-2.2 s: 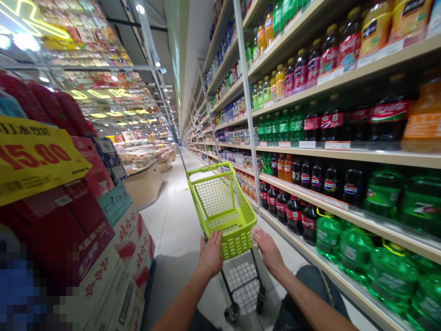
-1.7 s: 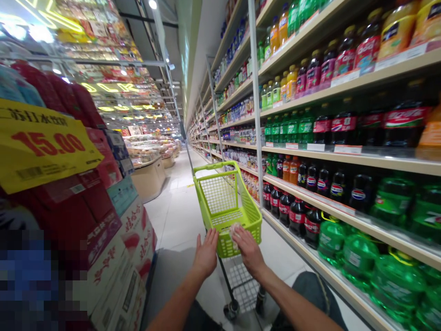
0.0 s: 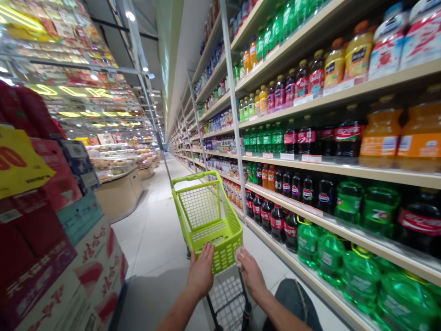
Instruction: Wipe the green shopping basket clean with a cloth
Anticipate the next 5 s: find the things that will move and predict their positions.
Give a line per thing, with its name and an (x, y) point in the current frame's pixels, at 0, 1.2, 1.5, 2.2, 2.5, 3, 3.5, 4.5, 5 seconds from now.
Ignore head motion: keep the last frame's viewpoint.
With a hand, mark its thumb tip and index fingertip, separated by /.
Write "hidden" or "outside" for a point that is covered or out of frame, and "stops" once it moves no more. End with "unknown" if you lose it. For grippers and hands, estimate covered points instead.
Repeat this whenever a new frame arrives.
small white cloth: (238, 256) (210, 263) (220, 261) (240, 257) (232, 233) (228, 236) (222, 240) (225, 238) (222, 244)
left hand: (203, 274)/(212, 246) (206, 267)/(213, 241) (228, 251)/(237, 230) (196, 279)/(206, 250) (198, 277)/(207, 250) (190, 278)/(201, 252) (192, 277)/(201, 251) (197, 279)/(204, 248) (216, 249)/(220, 244)
right hand: (241, 258)/(234, 250) (215, 267)/(205, 262) unknown

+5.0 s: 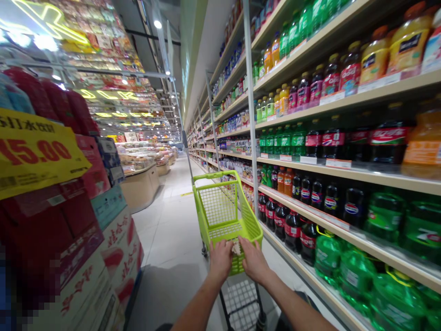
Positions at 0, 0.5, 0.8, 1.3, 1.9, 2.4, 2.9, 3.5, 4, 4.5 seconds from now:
green shopping cart: (227, 220) (231, 220) (231, 223) (224, 230) (212, 239) (205, 247) (202, 246) (201, 247) (200, 246) (205, 245)
small white cloth: (236, 246) (237, 250) (234, 253) (252, 255) (191, 234) (173, 233) (183, 239) (216, 243) (197, 239) (175, 234)
left hand: (230, 251)/(233, 246) (234, 253)/(239, 250) (230, 254)/(235, 253) (248, 260)/(253, 253) (186, 236)/(196, 229) (167, 240)/(179, 230) (176, 245)/(188, 234) (213, 247)/(221, 238) (195, 246)/(206, 235) (169, 242)/(181, 230)
right hand: (249, 260)/(238, 237) (255, 258)/(244, 238) (255, 265)/(245, 246) (268, 242)/(262, 242) (260, 254)/(256, 254) (254, 250)/(247, 240) (266, 253)/(262, 233) (269, 259)/(262, 235) (268, 259)/(259, 239) (260, 258)/(248, 239)

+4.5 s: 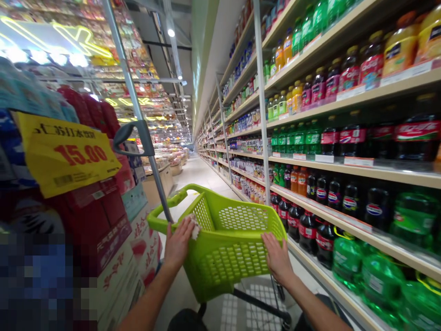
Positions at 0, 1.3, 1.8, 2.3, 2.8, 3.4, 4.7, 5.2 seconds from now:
green shopping cart: (220, 239) (218, 237) (215, 235) (215, 235) (215, 236) (210, 236) (219, 242) (224, 245)
small white cloth: (194, 227) (223, 233) (206, 225) (211, 225) (212, 226) (227, 239) (283, 232) (295, 231)
left hand: (188, 235)/(199, 224) (216, 236)/(224, 227) (200, 231)/(208, 222) (204, 233)/(213, 223) (208, 236)/(217, 224) (197, 249)/(208, 229) (220, 261)/(223, 233) (227, 260)/(229, 233)
right hand: (273, 254)/(261, 236) (279, 253)/(271, 234) (277, 252)/(267, 235) (281, 255)/(270, 239) (281, 255)/(270, 238) (234, 239)/(229, 233) (287, 244)/(276, 228) (291, 237)/(282, 228)

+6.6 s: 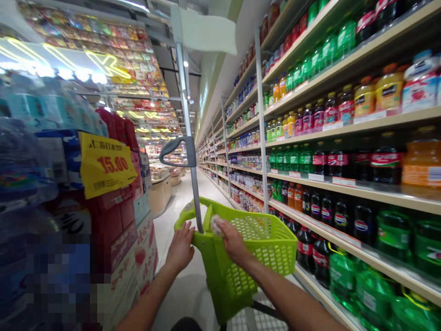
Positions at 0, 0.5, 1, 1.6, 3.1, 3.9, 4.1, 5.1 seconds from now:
small white cloth: (216, 224) (196, 223) (203, 243) (221, 277) (266, 251) (285, 239) (288, 237) (289, 237)
left hand: (187, 248)/(194, 228) (182, 250)/(190, 227) (178, 251)/(188, 228) (197, 248)/(208, 228) (228, 254)/(235, 238) (236, 258)/(242, 242) (236, 259)/(242, 242) (224, 256)/(230, 237)
right hand: (222, 233)/(212, 222) (203, 228)/(192, 223) (210, 254)/(202, 248) (222, 277)/(215, 270) (278, 263)/(267, 250) unknown

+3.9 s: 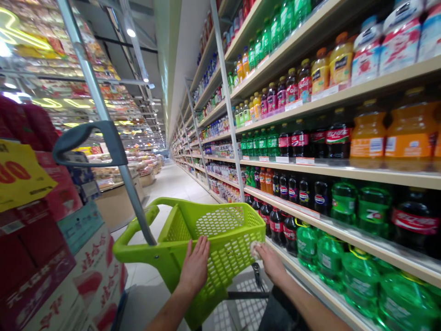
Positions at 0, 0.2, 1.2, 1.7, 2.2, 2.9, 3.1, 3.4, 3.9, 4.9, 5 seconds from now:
small white cloth: (254, 228) (258, 224) (258, 224) (247, 227) (255, 229) (255, 250) (246, 244) (230, 274) (214, 275) (155, 255) (148, 257)
left hand: (201, 263)/(209, 241) (202, 263)/(209, 241) (186, 266)/(194, 240) (184, 275)/(191, 244) (180, 280)/(189, 246) (178, 279)/(188, 246) (179, 279)/(188, 246) (179, 280)/(189, 246) (180, 280)/(189, 247) (118, 286)/(128, 251) (119, 286)/(128, 251)

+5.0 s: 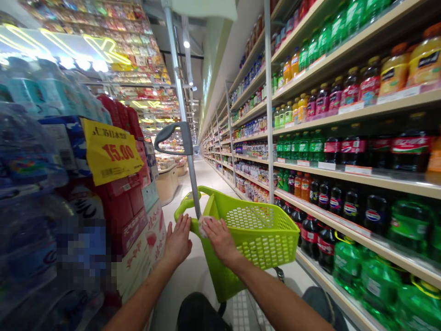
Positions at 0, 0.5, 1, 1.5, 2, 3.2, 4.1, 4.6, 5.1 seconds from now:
small white cloth: (204, 225) (194, 190) (188, 184) (211, 212) (239, 225) (289, 229) (257, 234) (241, 229) (224, 233)
left hand: (186, 240)/(190, 218) (185, 234)/(192, 219) (184, 240)/(192, 219) (186, 238)/(192, 218) (214, 237)/(220, 223) (222, 245)/(227, 227) (226, 248)/(229, 228) (222, 251)/(228, 230) (196, 255)/(206, 236)
right hand: (210, 237)/(202, 228) (199, 206)/(190, 198) (196, 192)/(184, 185) (214, 217)/(204, 207) (249, 233)/(238, 223) (298, 242)/(288, 228) (267, 249)/(255, 234) (252, 246)/(239, 234) (232, 247)/(222, 239)

